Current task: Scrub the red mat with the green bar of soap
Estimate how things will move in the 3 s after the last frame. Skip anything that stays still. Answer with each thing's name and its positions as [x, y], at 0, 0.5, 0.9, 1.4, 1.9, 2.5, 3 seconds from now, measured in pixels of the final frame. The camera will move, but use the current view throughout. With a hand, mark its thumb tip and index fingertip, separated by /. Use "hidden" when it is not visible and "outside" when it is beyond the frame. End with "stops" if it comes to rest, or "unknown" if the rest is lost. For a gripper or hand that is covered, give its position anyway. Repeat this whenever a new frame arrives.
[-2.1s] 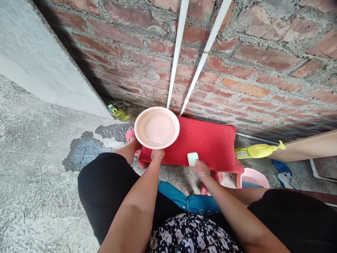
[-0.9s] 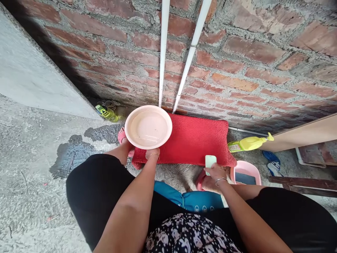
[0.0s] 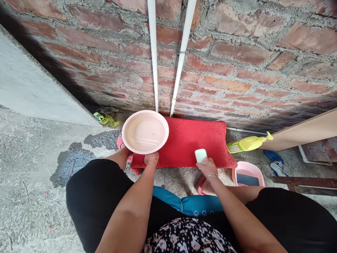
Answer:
pale green bar of soap: [201, 156] [184, 149] [223, 157] [178, 145] [222, 154] [180, 143] [217, 150]
right hand: [198, 163]/[202, 163] [184, 157]/[187, 152] [216, 160]/[220, 163] [178, 153]/[180, 148] [216, 157]/[220, 159] [181, 150]/[183, 146] [212, 155]/[216, 156]

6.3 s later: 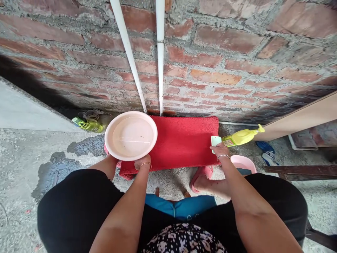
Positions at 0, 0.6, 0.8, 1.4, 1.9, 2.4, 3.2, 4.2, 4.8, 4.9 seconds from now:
pale green bar of soap: [216, 142] [170, 146] [193, 145] [181, 138] [176, 132] [209, 137] [205, 132] [167, 127] [184, 123] [175, 123]
left hand: [145, 156]/[140, 158] [145, 156]/[141, 158] [146, 156]/[141, 157] [146, 156]/[142, 158] [146, 156]/[143, 159] [149, 156]/[147, 158] [165, 154]/[161, 148] [166, 160]/[158, 146] stops
right hand: [210, 147]/[214, 147] [173, 154]/[174, 149] [191, 153]/[195, 150] [180, 146]/[184, 143] [176, 140]/[179, 136] [203, 142]/[208, 142] [202, 139]/[207, 137] [168, 134]/[170, 130] [181, 129]/[185, 127] [173, 129]/[177, 127]

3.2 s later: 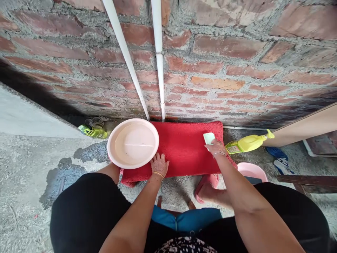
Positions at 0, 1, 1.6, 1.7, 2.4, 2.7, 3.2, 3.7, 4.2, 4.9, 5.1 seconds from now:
pale green bar of soap: [209, 138] [170, 133] [186, 129] [177, 129] [215, 133] [203, 129] [169, 128] [219, 130] [162, 136] [214, 137] [214, 138]
left hand: [167, 162]/[163, 155] [168, 167]/[161, 153] stops
right hand: [205, 145]/[210, 143] [170, 141]/[173, 136] [183, 135]/[188, 133] [175, 136]/[179, 133] [210, 137]/[215, 136] [199, 135]/[204, 133] [168, 134]/[171, 130] [213, 134]/[219, 134] [158, 143]/[162, 139] [210, 142]/[215, 142] [208, 142]/[213, 142]

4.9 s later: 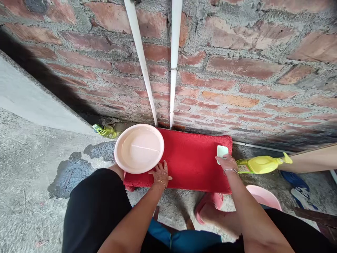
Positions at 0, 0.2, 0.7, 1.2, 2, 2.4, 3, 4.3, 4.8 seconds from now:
pale green bar of soap: [222, 153] [222, 153] [170, 147] [219, 155] [173, 155] [183, 161] [199, 170] [231, 182] [195, 172]
left hand: [171, 177]/[165, 161] [171, 177]/[165, 161] [172, 178]/[165, 161] [171, 177]/[165, 160] [165, 178]/[164, 163] [163, 182]/[163, 167] [166, 199]/[167, 187] unknown
right hand: [217, 157]/[223, 157] [215, 156]/[221, 158] [168, 155]/[171, 151] [213, 159]/[218, 160] [172, 163]/[176, 158] unknown

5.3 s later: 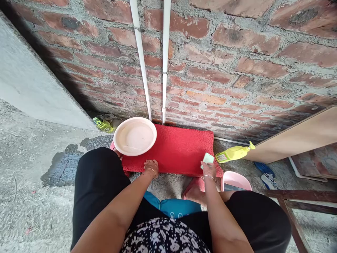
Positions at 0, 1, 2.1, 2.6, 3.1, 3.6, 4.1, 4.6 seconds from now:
pale green bar of soap: [208, 160] hidden [197, 150] [190, 149] [202, 152] [188, 147] [210, 154] [182, 143]
left hand: [154, 179]/[154, 160] [155, 176]/[154, 160] [160, 176]/[156, 161] [156, 175]/[154, 161] [156, 174]/[154, 161] [155, 173]/[154, 161] [154, 172]/[154, 161] [155, 170]/[153, 161]

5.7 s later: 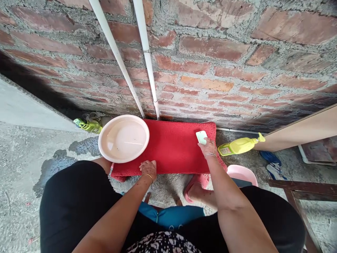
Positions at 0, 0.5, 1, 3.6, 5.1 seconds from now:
pale green bar of soap: [202, 138] [204, 145] [223, 159] [181, 157] [167, 165]
left hand: [153, 170]/[149, 164] [154, 174]/[150, 165] [157, 178]/[152, 165] [148, 171]/[149, 163] unknown
right hand: [199, 144]/[204, 139] [198, 152]/[204, 148] [215, 162]/[221, 161] [177, 164]/[183, 158] [162, 173]/[169, 169]

